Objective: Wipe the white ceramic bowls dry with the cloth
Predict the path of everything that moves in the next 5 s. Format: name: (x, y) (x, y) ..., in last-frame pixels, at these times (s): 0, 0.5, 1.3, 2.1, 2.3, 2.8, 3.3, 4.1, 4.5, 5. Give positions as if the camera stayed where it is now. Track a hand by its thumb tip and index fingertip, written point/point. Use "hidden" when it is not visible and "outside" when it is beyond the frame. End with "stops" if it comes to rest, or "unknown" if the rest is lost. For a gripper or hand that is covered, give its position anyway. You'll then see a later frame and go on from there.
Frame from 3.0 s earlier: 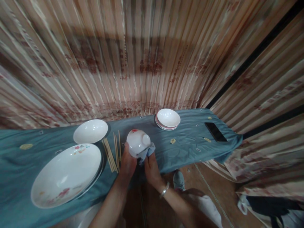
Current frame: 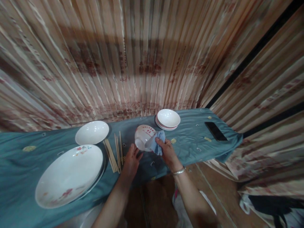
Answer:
white ceramic bowl: (145, 138) (147, 141) (149, 146) (147, 145) (147, 145) (148, 146) (147, 145) (148, 145) (149, 146) (146, 148)
light blue cloth: (159, 142) (142, 154) (149, 151) (144, 149) (148, 157) (147, 144) (148, 154) (157, 149) (152, 135) (141, 133)
right hand: (155, 138)/(155, 142) (144, 157)/(139, 148) (152, 152)/(149, 150) (142, 149)/(137, 145) (147, 155)/(141, 154) (149, 145)/(145, 141) (144, 151)/(140, 148) (159, 154)/(155, 152) (154, 139)/(150, 133) (144, 141)/(136, 135)

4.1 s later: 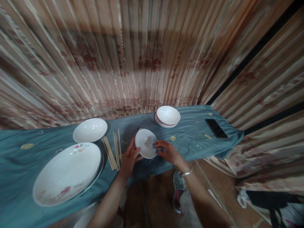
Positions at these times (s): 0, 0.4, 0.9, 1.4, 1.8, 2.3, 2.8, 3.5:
white ceramic bowl: (146, 143) (147, 144) (143, 146) (146, 143) (148, 144) (155, 135) (172, 115) (169, 113)
light blue cloth: (156, 147) (151, 132) (139, 130) (141, 151) (156, 143) (166, 150) (179, 129) (177, 124)
left hand: (141, 147)/(135, 138) (143, 149)/(137, 138) (142, 149)/(136, 139) (137, 147)/(136, 139) (143, 148)/(137, 139) (147, 139)/(143, 131) (161, 120)/(156, 112) (161, 120)/(157, 113)
right hand: (157, 152)/(154, 150) (153, 136)/(149, 130) (142, 138)/(134, 132) (143, 154)/(137, 153) (161, 148)/(157, 147) (166, 138)/(162, 136) (182, 120)/(178, 118) (179, 116)/(175, 114)

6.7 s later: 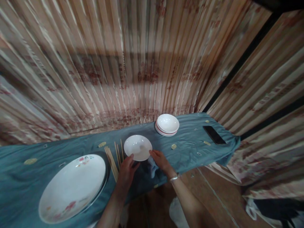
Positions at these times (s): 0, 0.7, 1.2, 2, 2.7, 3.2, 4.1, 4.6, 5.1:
white ceramic bowl: (138, 148) (145, 153) (150, 152) (151, 153) (151, 152) (151, 153) stops
light blue cloth: (152, 167) (144, 155) (144, 158) (153, 141) (146, 161) (147, 146) (147, 158) (150, 142) (152, 142)
left hand: (134, 155)/(134, 154) (140, 155)/(136, 150) (141, 153)/(139, 148) (146, 156)/(141, 148) stops
right hand: (149, 150)/(150, 158) (151, 155)/(146, 149) (147, 163)/(142, 165) (153, 151)/(148, 147) (151, 163)/(144, 164) (150, 158)/(142, 150) (149, 159)/(145, 161) (150, 148)/(147, 140) (153, 147)/(150, 140)

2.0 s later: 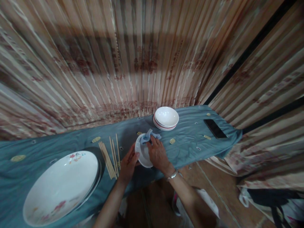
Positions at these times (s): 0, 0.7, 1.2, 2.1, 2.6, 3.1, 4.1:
light blue cloth: (150, 136) (142, 158) (144, 142) (143, 154) (147, 137) (149, 137) (149, 168)
right hand: (150, 147)/(145, 142) (147, 160)/(140, 161) (146, 154)/(138, 146) (144, 156)/(140, 157) (147, 144)/(143, 135) (150, 142)/(146, 136) (149, 166)/(155, 172)

